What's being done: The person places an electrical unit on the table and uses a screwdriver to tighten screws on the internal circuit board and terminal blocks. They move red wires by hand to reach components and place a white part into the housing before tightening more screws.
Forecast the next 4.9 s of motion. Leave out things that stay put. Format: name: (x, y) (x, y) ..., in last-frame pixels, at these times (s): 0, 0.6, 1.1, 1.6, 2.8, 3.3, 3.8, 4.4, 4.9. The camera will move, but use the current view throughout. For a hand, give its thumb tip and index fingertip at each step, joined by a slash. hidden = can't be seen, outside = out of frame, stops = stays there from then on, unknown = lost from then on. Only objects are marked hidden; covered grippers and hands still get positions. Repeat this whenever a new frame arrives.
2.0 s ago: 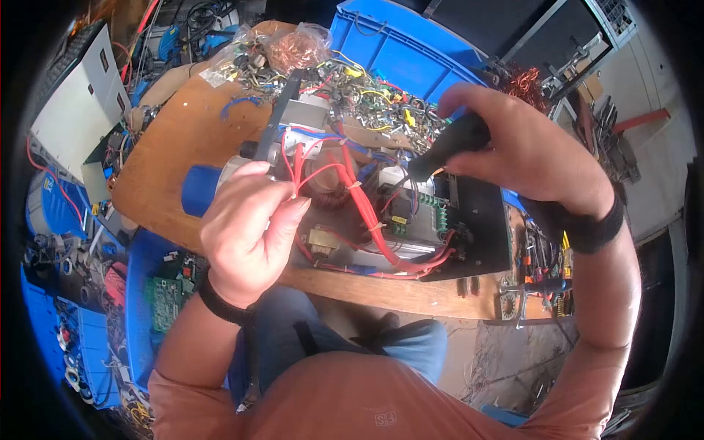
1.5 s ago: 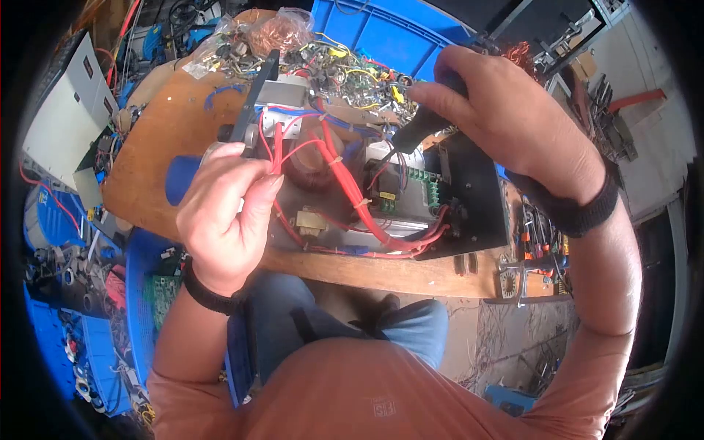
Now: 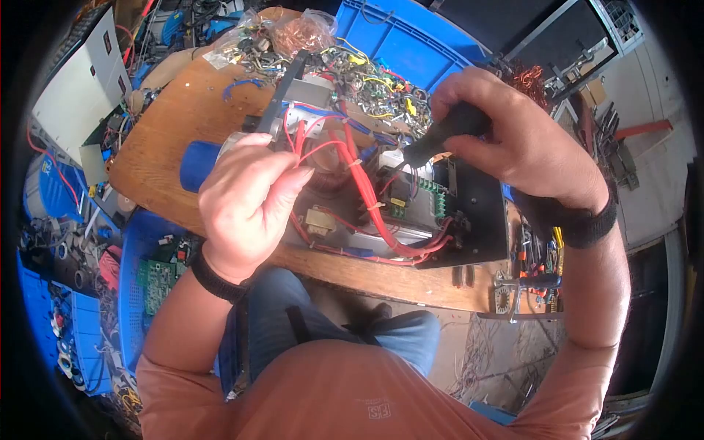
right hand: (452, 136)/(451, 103) (453, 121)/(464, 100) (449, 127)/(454, 105) (466, 137)/(455, 99) (458, 129)/(459, 100) (450, 134)/(454, 88) (462, 126)/(461, 97) (457, 126)/(459, 93) (461, 122)/(467, 91)

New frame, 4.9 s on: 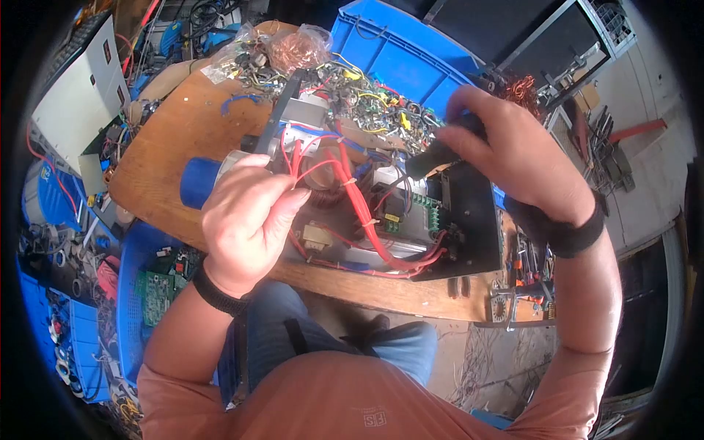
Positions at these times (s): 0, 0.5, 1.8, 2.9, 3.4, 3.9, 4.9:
green-handled screwdriver: (435, 154) (430, 148) (422, 147) (426, 149) (428, 157) (429, 151) (438, 138)
open electrical unit with red wires: (354, 201) (354, 201) (348, 194) (343, 189) (351, 188) (346, 191) (351, 200)
left hand: (306, 191)/(290, 181) (307, 191)/(291, 181) (298, 203)/(287, 186) (306, 228)/(288, 180) (302, 217)/(285, 178) (299, 207)/(287, 176) (301, 190)/(292, 179)
right hand: (451, 141)/(457, 110) (446, 141)/(448, 112) (458, 163)/(445, 123) (453, 140)/(454, 106) (455, 155)/(449, 107) (459, 153)/(452, 110) (444, 153)/(445, 119)

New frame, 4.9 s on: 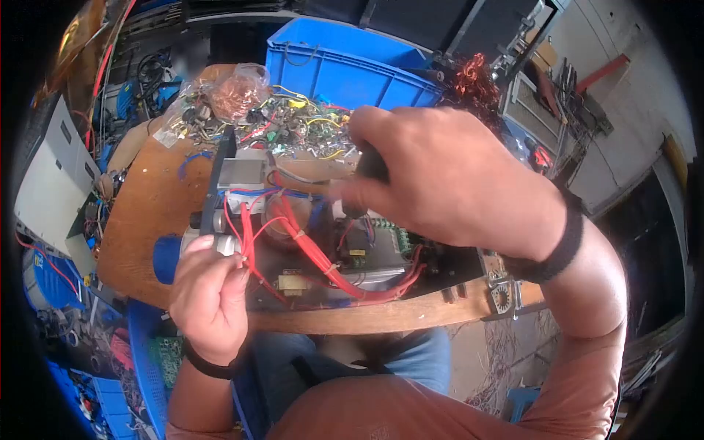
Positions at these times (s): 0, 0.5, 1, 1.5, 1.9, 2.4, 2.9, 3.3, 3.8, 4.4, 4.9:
green-handled screwdriver: (366, 176) (346, 177) (356, 187) (418, 155) (550, 236) (525, 306) (520, 318) (507, 322) (508, 325) (506, 326) (510, 321)
white plastic cover strip: hidden hidden hidden hidden (359, 187) (359, 187) (368, 194) (368, 192) (405, 151) (180, 55) (106, 203)
left hand: (243, 267)/(234, 257) (248, 272)/(234, 259) (237, 270)/(234, 261) (233, 267)/(233, 262) (237, 270)/(238, 261) (410, 179)/(408, 155) (383, 196)/(384, 184) (381, 202)/(383, 186) (437, 155)/(426, 142) (202, 26)/(189, 22) (110, 222)/(101, 213)
right hand: (377, 190)/(369, 151) (351, 196)/(357, 154) (357, 208)/(345, 151) (425, 163)/(427, 129) (573, 268)/(583, 237) (541, 329)/(543, 311) (535, 336)/(532, 323) (523, 339)/(520, 327) (524, 341)/(521, 327) (526, 341)/(523, 325) (529, 339)/(531, 322)

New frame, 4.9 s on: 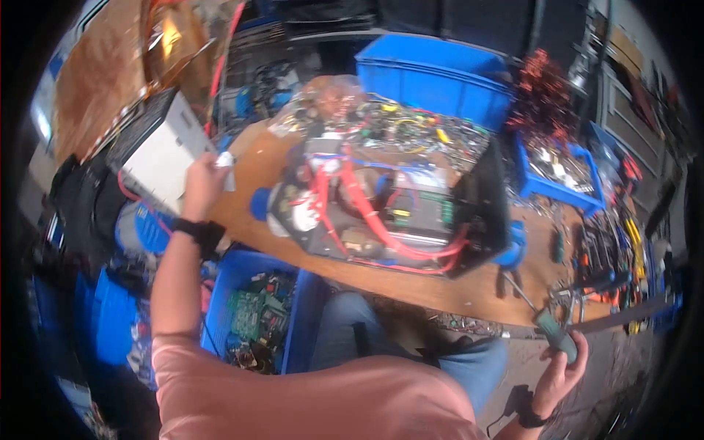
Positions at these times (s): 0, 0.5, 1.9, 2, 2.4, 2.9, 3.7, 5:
green-handled screwdriver: (548, 324) (563, 324) (506, 203) (505, 202) (503, 192) (497, 186) (493, 186) (490, 189)
white plastic cover strip: (224, 161) (250, 194) hidden hidden hidden hidden hidden hidden
open electrical unit with red wires: (385, 211) (385, 211) (389, 212) (388, 213) (378, 217) (380, 234) stops
left hand: (225, 169)/(219, 164) (243, 198)/(240, 201) (284, 185)/(297, 169) (282, 183)/(293, 169) (272, 184)/(282, 172) (246, 195)/(255, 184) (246, 194)/(254, 183) (256, 193)/(266, 181)
right hand: (561, 351)/(572, 333) (575, 350)/(589, 329) (519, 207)/(531, 177) (517, 204)/(527, 177) (505, 206)/(512, 175) (493, 211)/(508, 170) (494, 214)/(507, 169) (486, 212)/(506, 180)

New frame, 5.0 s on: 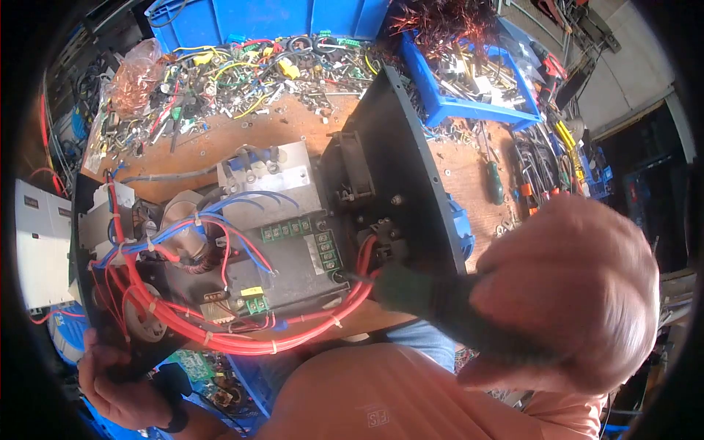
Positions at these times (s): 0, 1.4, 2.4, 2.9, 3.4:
green-handled screwdriver: (442, 301) (432, 341) (455, 283) (464, 335) (500, 285)
open electrical unit with red wires: (255, 262) (235, 256) (251, 263) (246, 258) (252, 261)
left hand: (92, 371)/(84, 342) (95, 357)/(87, 328) (90, 371)/(86, 344) (96, 377)/(97, 346) (96, 376)/(93, 348)
right hand: (441, 382)/(496, 292) (422, 372)/(430, 325) (437, 362)/(500, 273) (424, 336)/(386, 334) (504, 313)/(499, 279)

